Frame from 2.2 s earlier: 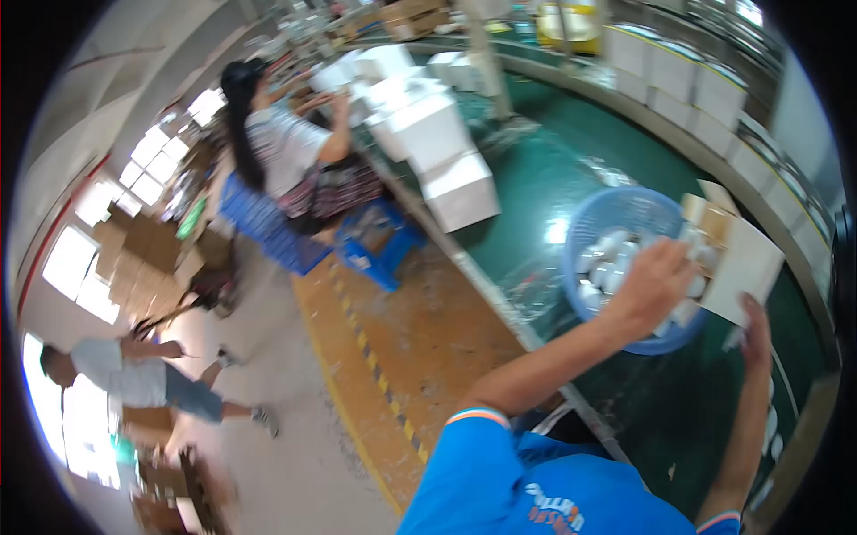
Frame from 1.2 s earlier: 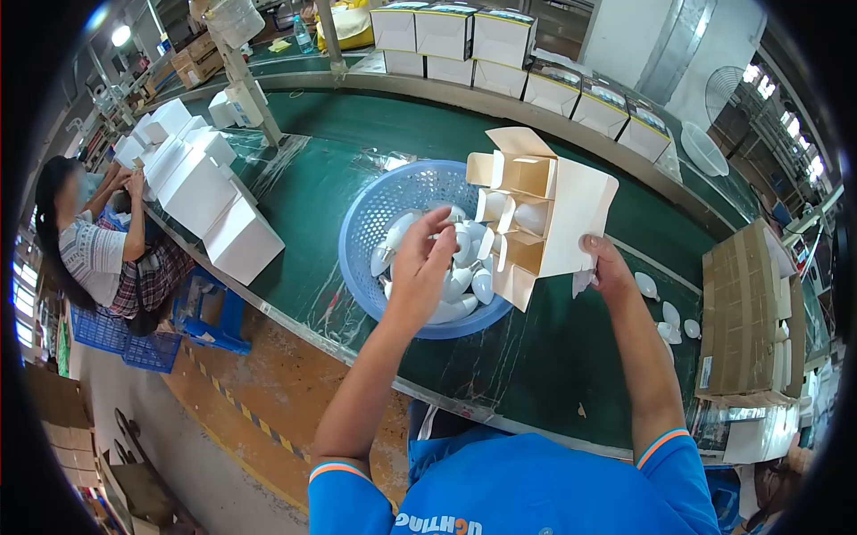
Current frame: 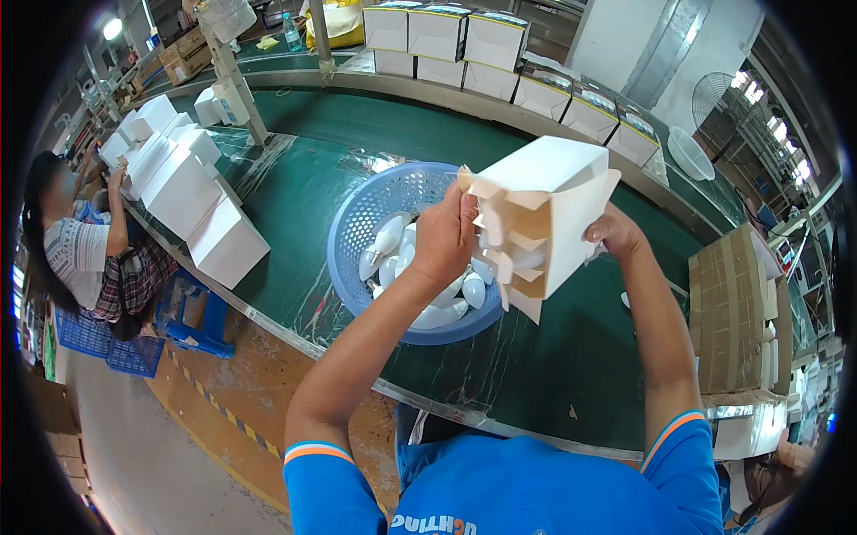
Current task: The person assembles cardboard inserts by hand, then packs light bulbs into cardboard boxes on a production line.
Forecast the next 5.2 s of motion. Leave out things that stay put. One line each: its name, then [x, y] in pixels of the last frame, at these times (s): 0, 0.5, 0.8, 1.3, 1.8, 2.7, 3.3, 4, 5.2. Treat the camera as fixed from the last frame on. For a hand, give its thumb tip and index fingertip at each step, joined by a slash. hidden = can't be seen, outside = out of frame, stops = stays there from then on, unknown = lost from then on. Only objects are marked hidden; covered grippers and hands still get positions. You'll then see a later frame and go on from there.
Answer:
white cardboard box with dividers: [538, 217] [474, 184] [467, 187] [465, 202] [448, 199] [546, 229] [567, 284] [594, 253] [469, 139]
crumpled white cloth: [595, 253] hidden hidden hidden hidden [586, 274] [583, 334] [606, 314] hidden
left hand: [470, 197]/[469, 194] [443, 182]/[453, 176] [438, 183]/[447, 184] [439, 167]/[453, 167] [422, 153]/[437, 152] [502, 120]/[510, 194] [544, 247]/[541, 225] [568, 296]/[571, 285] [413, 200]/[420, 183]
right hand: [586, 237]/[552, 191] [545, 208]/[492, 115] [541, 207]/[478, 117] [529, 203]/[461, 135] [514, 195]/[457, 138] [585, 250]/[549, 216] [601, 308]/[570, 272] [611, 304]/[594, 252] [533, 180]/[522, 63]

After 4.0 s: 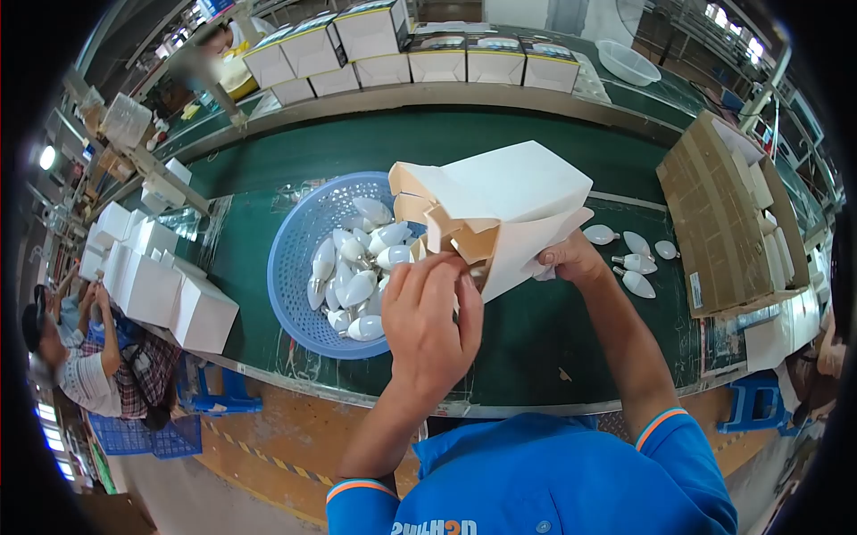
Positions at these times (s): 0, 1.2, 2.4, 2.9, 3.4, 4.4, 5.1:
white cardboard box with dividers: [495, 214] [316, 160] [629, 274] [647, 290] hidden [622, 325] [595, 348]
crumpled white cloth: [545, 272] hidden [620, 356] [641, 392] hidden hidden hidden
left hand: [464, 277]/[462, 265] [306, 232]/[309, 212] [600, 327]/[593, 284] [564, 313]/[553, 290] unknown
right hand: [542, 262]/[514, 207] [371, 176]/[319, 67] [645, 324]/[617, 300] [648, 356]/[635, 317] unknown

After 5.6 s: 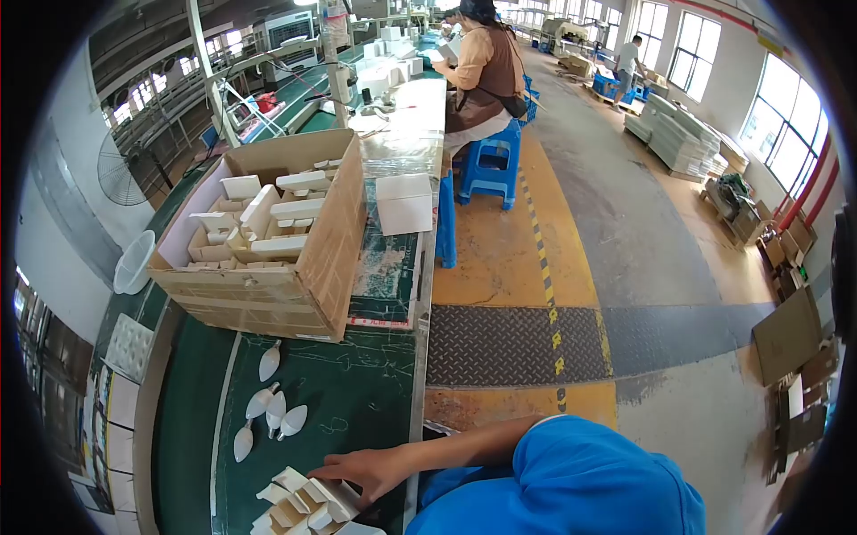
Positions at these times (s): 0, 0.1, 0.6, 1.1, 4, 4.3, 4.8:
white cardboard box with dividers: [308, 508] [306, 508] [296, 505] [284, 504] hidden hidden hidden

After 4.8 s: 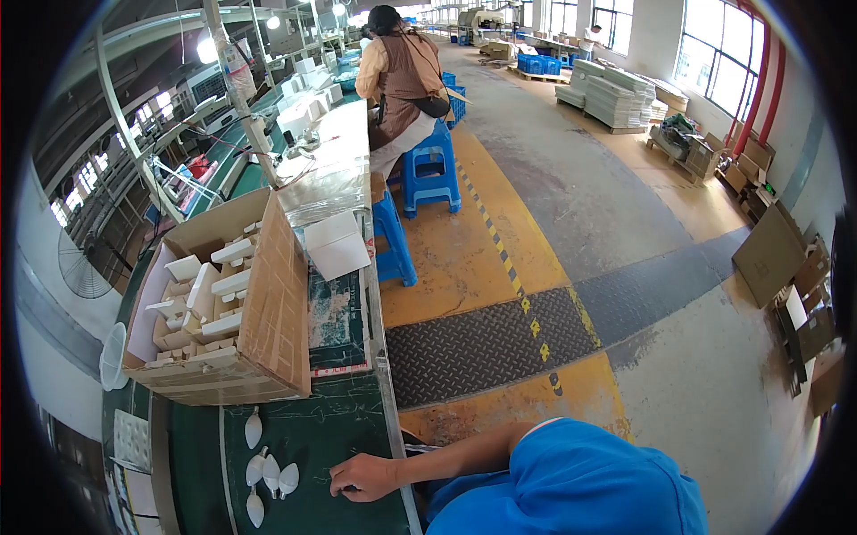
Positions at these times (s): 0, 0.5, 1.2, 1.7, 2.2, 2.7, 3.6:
white cardboard box with dividers: hidden outside [280, 494] [290, 476] [299, 474] [354, 527] [125, 240]
crumpled white cloth: hidden hidden hidden hidden hidden [283, 469] [200, 238]

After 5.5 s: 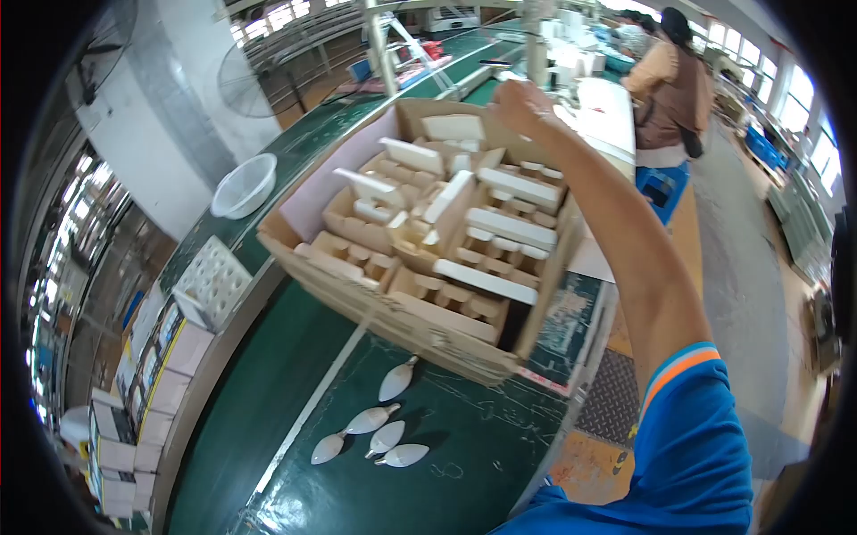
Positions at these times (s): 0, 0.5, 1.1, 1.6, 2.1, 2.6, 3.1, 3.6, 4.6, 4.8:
white cardboard box with inner cartons: [589, 257] [589, 257] [589, 257] [594, 248] [597, 240] [601, 323] outside outside stops

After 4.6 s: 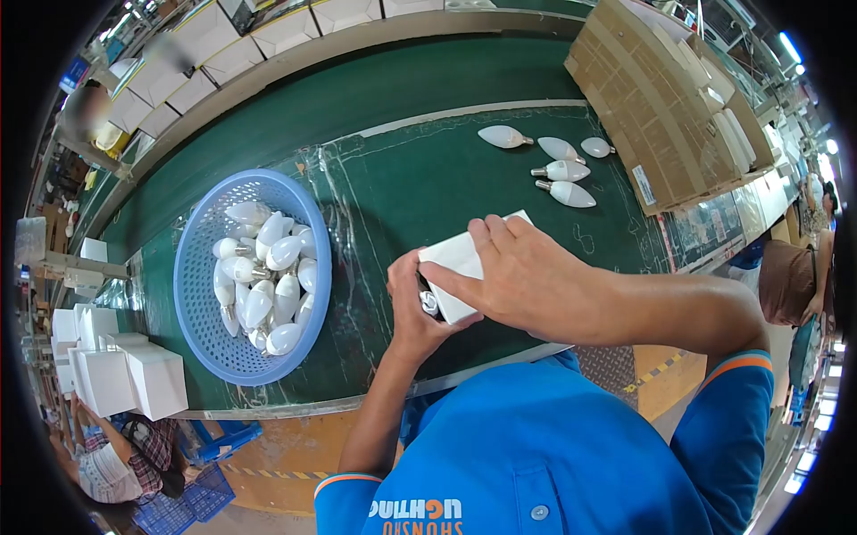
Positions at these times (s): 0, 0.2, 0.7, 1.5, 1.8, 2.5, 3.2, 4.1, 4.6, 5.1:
white cardboard box with inner cartons: [471, 267] [470, 277] [500, 261] [487, 265] [487, 265] [492, 259] [508, 250] [493, 244] [520, 220] [533, 225]
crumpled white cloth: [428, 302] [430, 305] [439, 296] [560, 316] [602, 323] [592, 332] hidden [597, 257] [597, 276] [596, 295]
left hand: [479, 316]/[425, 251] [478, 316]/[426, 253] [484, 314]/[437, 241] [449, 324]/[490, 330] [495, 370]/[473, 338] [509, 279]/[477, 195] [508, 340]/[520, 339] [433, 282]/[452, 265] [534, 317]/[548, 299] [580, 208]/[582, 167]
right hand: [490, 296]/[435, 257] [503, 291]/[434, 252] [567, 201]/[480, 130] [483, 384]/[479, 348] [581, 338]/[589, 316] [568, 317]/[552, 302] [548, 309]/[533, 298] [589, 263]/[580, 250] [551, 181]/[547, 176] [575, 299]/[574, 278]

